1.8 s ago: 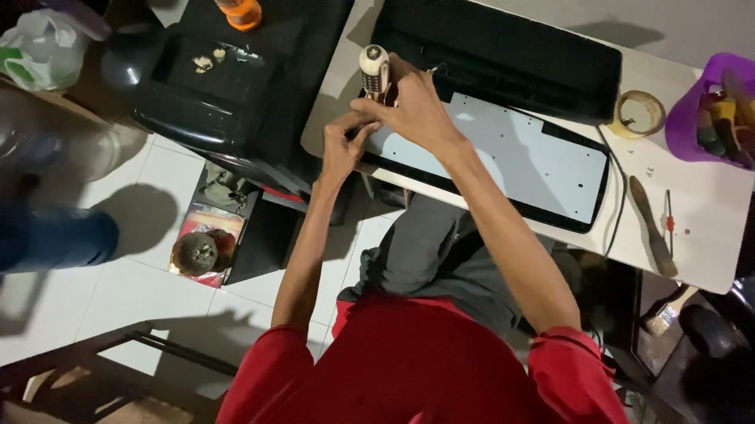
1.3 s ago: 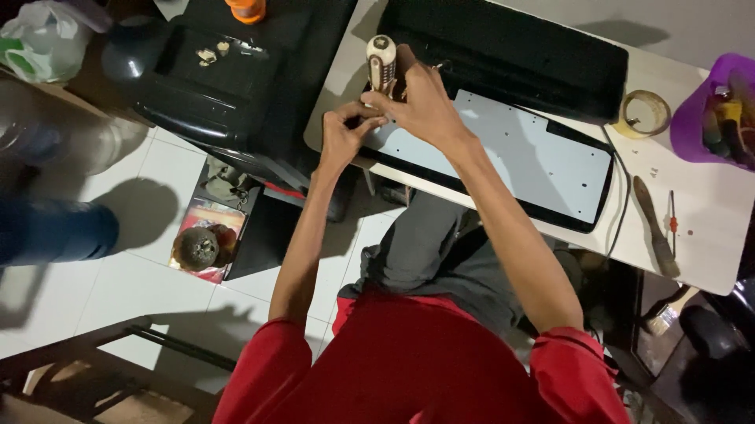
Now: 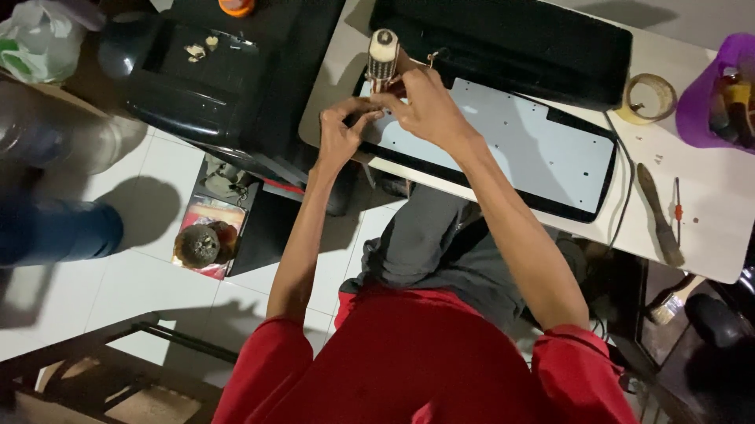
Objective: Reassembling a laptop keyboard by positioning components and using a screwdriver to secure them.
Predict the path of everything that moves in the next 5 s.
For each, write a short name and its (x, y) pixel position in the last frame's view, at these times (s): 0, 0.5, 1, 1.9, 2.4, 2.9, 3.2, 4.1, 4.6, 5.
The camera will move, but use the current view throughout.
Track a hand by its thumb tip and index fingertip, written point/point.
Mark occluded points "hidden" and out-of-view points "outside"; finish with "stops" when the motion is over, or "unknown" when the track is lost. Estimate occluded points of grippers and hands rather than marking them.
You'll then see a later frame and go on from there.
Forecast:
screwdriver with cream and black handle: (381, 68) (393, 66) (435, 61) (603, 188) (609, 182) (620, 71) (618, 69) (661, 123) (691, 142) (683, 169)
black keyboard back cover: (503, 45) (503, 45) (503, 45) (503, 45) (503, 45) (489, 30) (492, 27) (522, 51) (526, 64) (512, 105)
left hand: (376, 115)/(377, 112) (344, 105)/(349, 88) (350, 111)/(332, 102) (345, 135)/(349, 106) (347, 96)/(352, 73) (354, 11)/(354, 6) (356, 9)/(359, 2) (361, 43)/(361, 20) (360, 46)/(360, 30) (327, 65)/(345, 57)
right hand: (376, 97)/(377, 79) (380, 95)/(387, 78) (421, 94)/(435, 65) (565, 202)/(593, 203) (583, 188)/(605, 193) (606, 82)/(619, 83) (602, 91)/(620, 83) (639, 122)/(644, 119) (671, 131)/(651, 133) (663, 171)/(657, 149)

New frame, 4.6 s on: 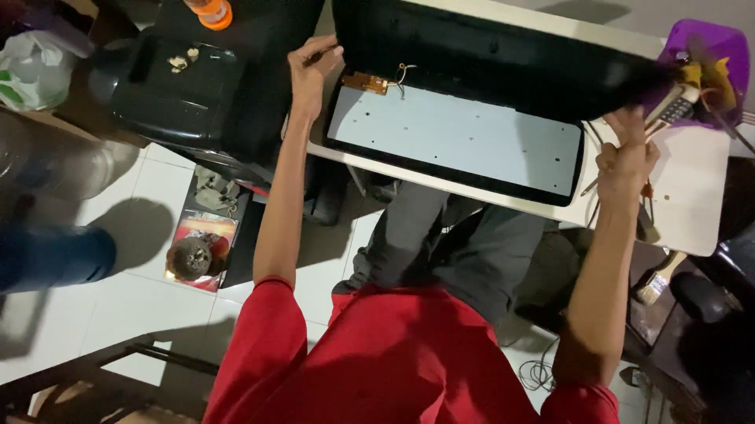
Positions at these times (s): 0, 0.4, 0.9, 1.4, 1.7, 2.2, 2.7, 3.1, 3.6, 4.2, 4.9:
screwdriver with cream and black handle: (661, 120) (657, 147) (638, 166) (630, 161) (628, 161) (621, 158) (629, 153) (640, 134) (638, 132) (649, 118) (627, 122)
black keyboard back cover: (493, 57) (484, 96) (464, 135) (469, 131) (469, 132) (462, 130) (465, 127) (468, 112) (465, 109) (483, 76) (489, 67)
left hand: (340, 53)/(339, 38) (309, 72)/(327, 65) (311, 97)/(339, 86) (342, 98)/(343, 83) (343, 101)/(342, 83) (338, 102)/(336, 93) (339, 97)/(339, 81) (321, 93)/(338, 63) (329, 107)/(336, 64) (347, 61)/(350, 32) (360, 10)/outside
right hand: (640, 111)/(623, 115) (639, 151)/(631, 130) (604, 166)/(608, 153) (601, 160)/(604, 150) (600, 161)/(603, 150) (594, 162)/(598, 153) (598, 156)/(599, 146) (610, 139)/(603, 132) (613, 134)/(604, 133) (658, 117)/(622, 112) (643, 102)/(616, 111)

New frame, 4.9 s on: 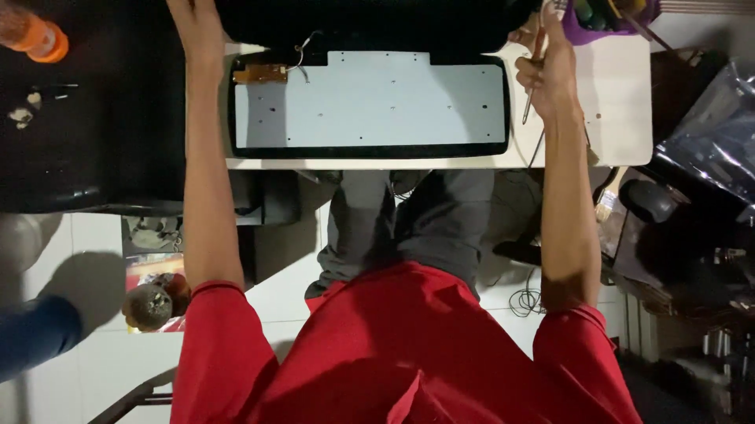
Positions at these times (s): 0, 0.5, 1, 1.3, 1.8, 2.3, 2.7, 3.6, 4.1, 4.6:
screwdriver with cream and black handle: (541, 41) (555, 77) (552, 86) (582, 99) (610, 129) (564, 77) (562, 69) (457, 195) (422, 191) (477, 132)
black keyboard back cover: (377, 18) outside outside outside outside outside outside (319, 25) stops
left hand: outside outside outside outside outside outside outside (408, 198)/(412, 196) (386, 199)/(389, 200) (375, 188)/(375, 186)
right hand: (551, 13)/(528, 31) (539, 74)/(529, 69) (540, 92)/(537, 89) (559, 111)/(560, 112) (584, 132)/(583, 137) (553, 86)/(566, 83) (547, 79)/(558, 82) (426, 202)/(428, 194) (392, 207)/(396, 197) (440, 143)/(452, 156)

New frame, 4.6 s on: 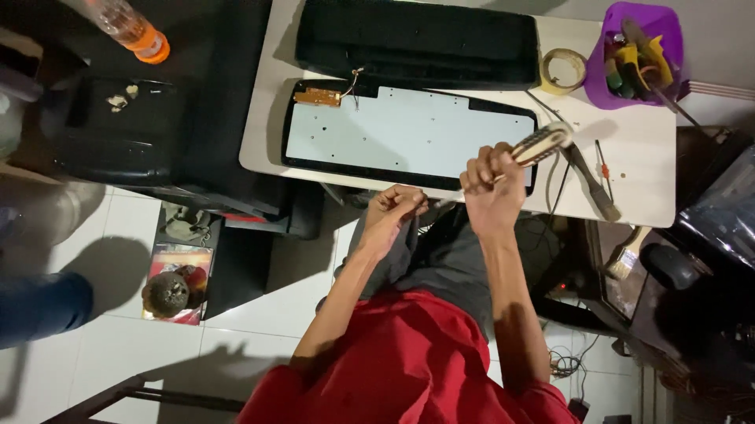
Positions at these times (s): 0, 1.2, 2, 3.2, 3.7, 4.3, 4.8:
screwdriver with cream and black handle: (527, 152) (508, 171) (412, 95) (411, 114) (400, 108) (399, 115) (403, 117)
left hand: (419, 196)/(419, 194) (421, 196)/(417, 188) (387, 161)/(392, 141) (399, 156)/(399, 151) (400, 159)/(399, 150) (403, 149)/(397, 151) (400, 156)/(400, 149)
right hand: (493, 157)/(501, 170) (488, 159)/(480, 169) (389, 121)/(406, 114) (382, 126)/(406, 111) (387, 134)/(397, 113) (387, 138)/(396, 121) (386, 142)/(400, 123)

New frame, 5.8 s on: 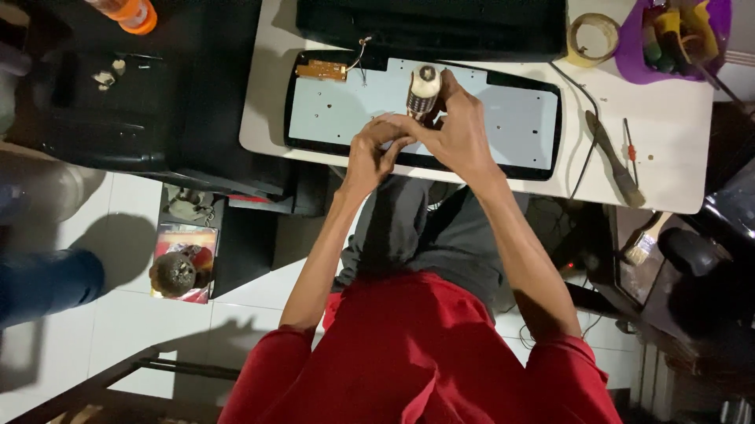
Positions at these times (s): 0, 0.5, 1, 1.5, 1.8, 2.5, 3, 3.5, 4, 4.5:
screwdriver with cream and black handle: (422, 95) (415, 102) (415, 97) (467, 119) (586, 111) (601, 101) (567, 156) (590, 183) (648, 194) (671, 214)
left hand: (406, 142)/(411, 136) (408, 144)/(404, 138) (411, 137)/(409, 133) (436, 143)/(434, 126) (448, 154)/(447, 149) (453, 159)/(450, 145) (519, 170)/(511, 152) (535, 182)/(542, 186) (506, 167)/(502, 186) (520, 196)/(523, 198)
right hand: (394, 120)/(416, 94) (401, 129)/(418, 108) (405, 125)/(414, 97) (443, 133)/(451, 107) (575, 111)/(588, 101) (605, 111)/(611, 109) (535, 155)/(544, 159) (539, 177)/(547, 197) (608, 174)/(601, 197) (647, 203)/(629, 209)

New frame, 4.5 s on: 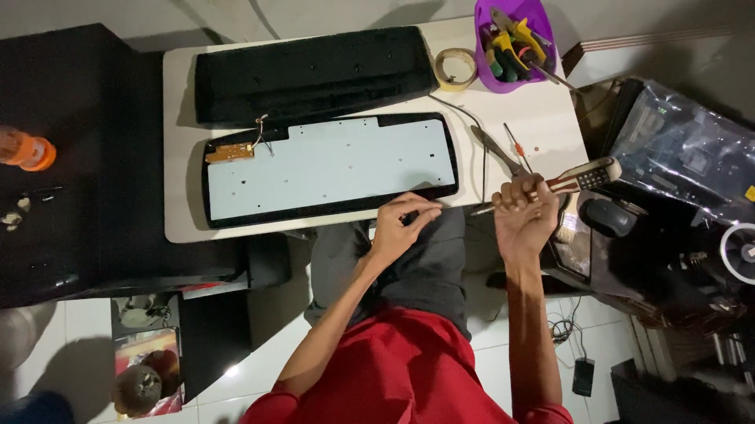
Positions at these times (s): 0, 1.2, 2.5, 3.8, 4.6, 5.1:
screwdriver with cream and black handle: (564, 184) (550, 193) (545, 172) (477, 132) (470, 135) (472, 139)
left hand: (437, 207)/(440, 208) (440, 175)/(447, 164) (448, 170)/(450, 168) (445, 176)/(446, 176) stops
right hand: (543, 181)/(531, 190) (523, 180)/(505, 179) (506, 166)/(497, 165) (452, 154)/(457, 163) (445, 154)/(455, 156) (443, 160)/(453, 147)

